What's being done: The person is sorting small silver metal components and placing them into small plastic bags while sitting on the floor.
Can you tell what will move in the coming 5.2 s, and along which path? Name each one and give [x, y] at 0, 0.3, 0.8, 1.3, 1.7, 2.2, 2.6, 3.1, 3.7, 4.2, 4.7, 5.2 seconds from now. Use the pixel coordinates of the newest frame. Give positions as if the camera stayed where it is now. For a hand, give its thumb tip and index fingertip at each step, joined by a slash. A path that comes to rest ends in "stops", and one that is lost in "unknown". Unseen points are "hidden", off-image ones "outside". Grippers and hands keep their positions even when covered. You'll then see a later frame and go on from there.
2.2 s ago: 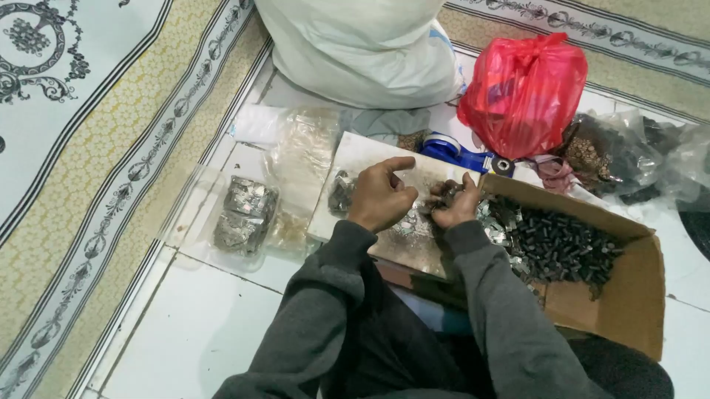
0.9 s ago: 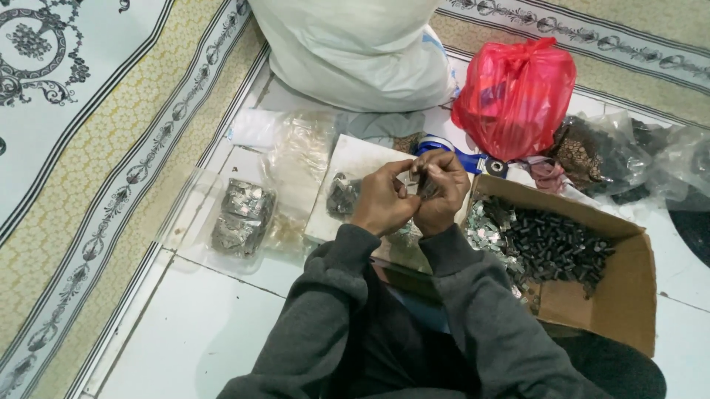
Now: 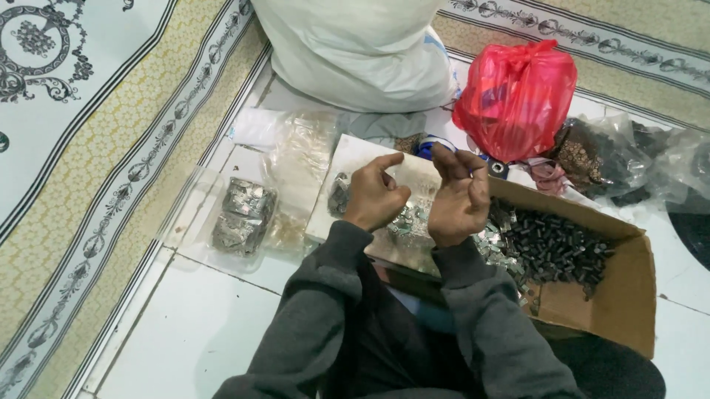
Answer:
small clear plastic bag: [342, 195] [336, 177] [341, 172] [384, 171] [332, 196] [339, 194] [343, 194] [344, 195] [345, 197] [345, 199] [345, 198] [380, 172]
bunch of small silver metal pieces: [410, 218] [394, 205] [412, 212] [402, 212] [392, 211] [407, 206] [430, 199] [447, 191] [450, 178] [428, 191] [420, 200] [411, 211]
left hand: [398, 191]/[397, 158] [329, 140]/[332, 115] [339, 149]/[344, 124] [373, 167]/[377, 142] [385, 179]/[390, 154] [395, 191]/[401, 164] [401, 196]/[406, 170] [403, 198]/[408, 169] [408, 203]/[410, 168] [407, 203]/[410, 169] [404, 203]/[410, 168] [374, 181]/[379, 145]
right hand: [472, 185]/[462, 152] [405, 220]/[418, 193] [355, 204]/[356, 193] [399, 219]/[402, 200] [378, 214]/[392, 198] [405, 203]/[411, 195] [450, 166]/[434, 189] [464, 168]/[455, 182] [466, 145]/[460, 168] [443, 172]/[438, 181] [434, 187]/[416, 172] [417, 210]/[443, 192]

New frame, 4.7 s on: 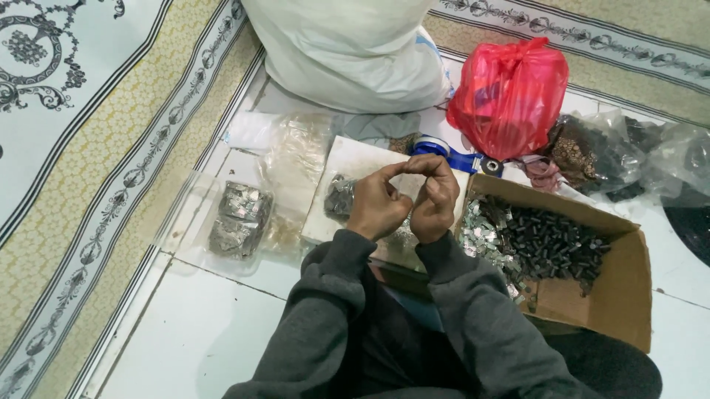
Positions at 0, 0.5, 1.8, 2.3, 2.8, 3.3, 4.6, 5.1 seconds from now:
small clear plastic bag: [341, 197] [375, 170] [336, 195] [338, 195] [339, 197] [340, 196] [387, 176] [332, 198]
bunch of small silver metal pieces: [415, 197] [408, 210] [429, 201] [450, 180] [419, 181] [405, 225] [405, 211] [414, 209]
left hand: [399, 201]/[405, 167] [369, 180]/[374, 144] [389, 193]/[393, 159] [395, 198]/[399, 161] [400, 194]/[400, 162] [398, 195]/[399, 162] [374, 189]/[379, 157] [382, 191]/[387, 159]
right hand: [428, 184]/[410, 169] [413, 208]/[439, 190] [455, 163]/[439, 183] [461, 154]/[453, 170] [428, 153]/[433, 167] [457, 167]/[428, 148] [406, 226]/[401, 204] [413, 218]/[416, 207]

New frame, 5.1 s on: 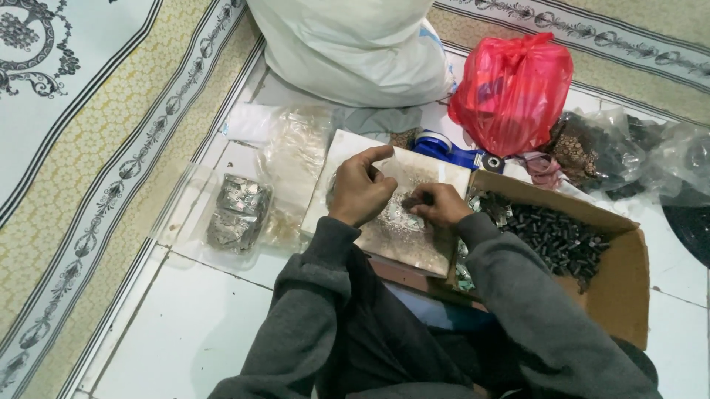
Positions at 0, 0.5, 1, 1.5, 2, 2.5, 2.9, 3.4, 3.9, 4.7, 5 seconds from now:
small clear plastic bag: [334, 193] [335, 191] [336, 192] [337, 191] [337, 191] [331, 192] [373, 162] [380, 165] [389, 169] [391, 171] [335, 193]
bunch of small silver metal pieces: [415, 205] [433, 174] [403, 169] [397, 177] [404, 176] [411, 212] [412, 212] [412, 212] [414, 207] [418, 208] [439, 183]
left hand: [385, 186]/[391, 153] [388, 187]/[393, 153] [398, 185]/[393, 153] [396, 188]/[394, 153] [398, 189]/[395, 155] [385, 181]/[385, 146] [376, 175]/[373, 140] [376, 178]/[376, 144] [381, 182]/[381, 149] [385, 185]/[385, 152] [388, 185]/[387, 151]
right hand: [414, 213]/[417, 202] [434, 183]/[439, 175] [406, 181]/[409, 166] [401, 180]/[395, 169] [407, 186]/[394, 169] [414, 154]/[412, 140] [372, 221]/[372, 207] [429, 218]/[443, 192] [412, 227]/[415, 188] [414, 215]/[417, 205] [434, 185]/[439, 179]

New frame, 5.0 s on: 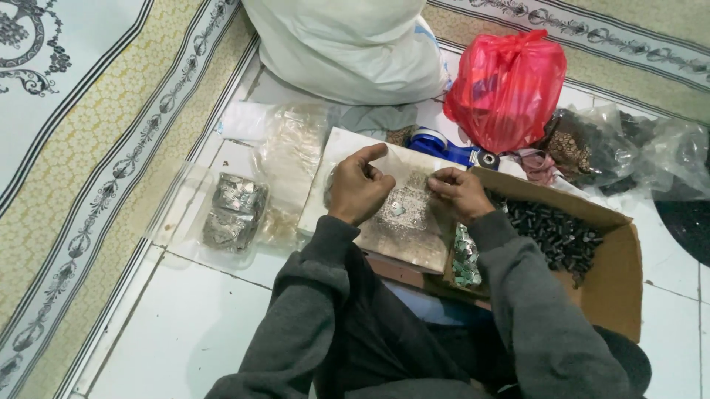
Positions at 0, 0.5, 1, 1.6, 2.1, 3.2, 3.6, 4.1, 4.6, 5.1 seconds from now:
bunch of small silver metal pieces: [434, 182] [390, 162] [391, 170] hidden hidden hidden hidden hidden hidden hidden
right hand: [429, 184]/[434, 177] [389, 172]/[398, 159] [395, 176]/[389, 158] [421, 223]/[421, 215] [417, 228]/[418, 223] [395, 214]/[404, 186] [402, 191]/[406, 184] [399, 213]/[403, 206] [400, 223]/[401, 216] [400, 230]/[403, 223]

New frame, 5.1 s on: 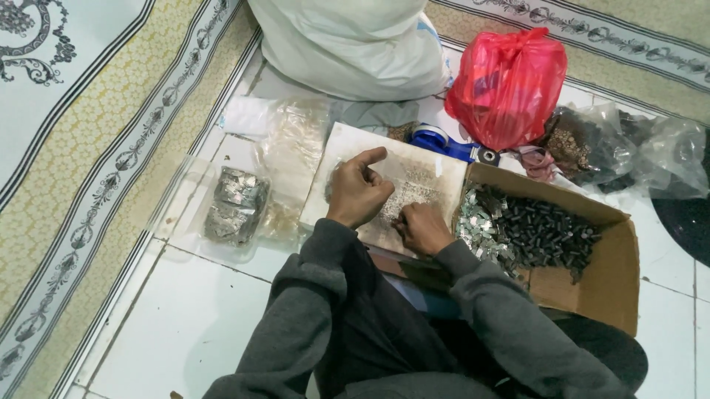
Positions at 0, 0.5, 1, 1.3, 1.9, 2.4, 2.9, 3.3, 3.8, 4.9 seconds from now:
small clear plastic bag: [331, 190] [331, 189] [379, 201] [397, 218] [408, 203] [400, 196] [402, 194] [415, 192] [414, 182] [415, 197]
left hand: [382, 189]/[382, 154] [390, 181]/[382, 152] [383, 174]/[403, 139] [398, 171]/[414, 167] [408, 171]/[414, 170] [394, 170]/[394, 160] [401, 211]/[391, 171] [395, 196]/[394, 177] [395, 173]/[399, 169] [405, 224]/[409, 211]
right hand: [401, 227]/[404, 220] [398, 185]/[402, 178] [415, 181]/[404, 167] [420, 186]/[424, 183] [437, 178]/[451, 182] [424, 173]/[425, 168] [435, 175]/[454, 103] [481, 197]/[438, 165] [414, 191]/[427, 188] [436, 236]/[442, 226]

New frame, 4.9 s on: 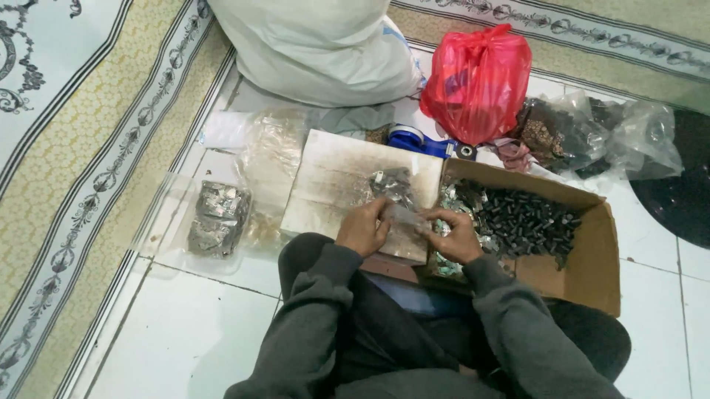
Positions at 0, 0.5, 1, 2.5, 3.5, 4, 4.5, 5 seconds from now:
small clear plastic bag: [394, 194] [390, 203] [394, 203] stops
left hand: [386, 221]/[389, 207] [382, 241]/[379, 244] [385, 233]/[383, 239] [393, 245]/[398, 236] [394, 238]/[388, 233] [391, 255]/[395, 246] [395, 253]/[387, 236] [388, 240]/[380, 240]
right hand: [418, 231]/[423, 220] [414, 241]/[406, 236] [417, 228]/[423, 220] [419, 238]/[411, 232] [418, 232]/[419, 228] [418, 255]/[419, 252] [420, 235]/[414, 228] [413, 242]/[415, 233]

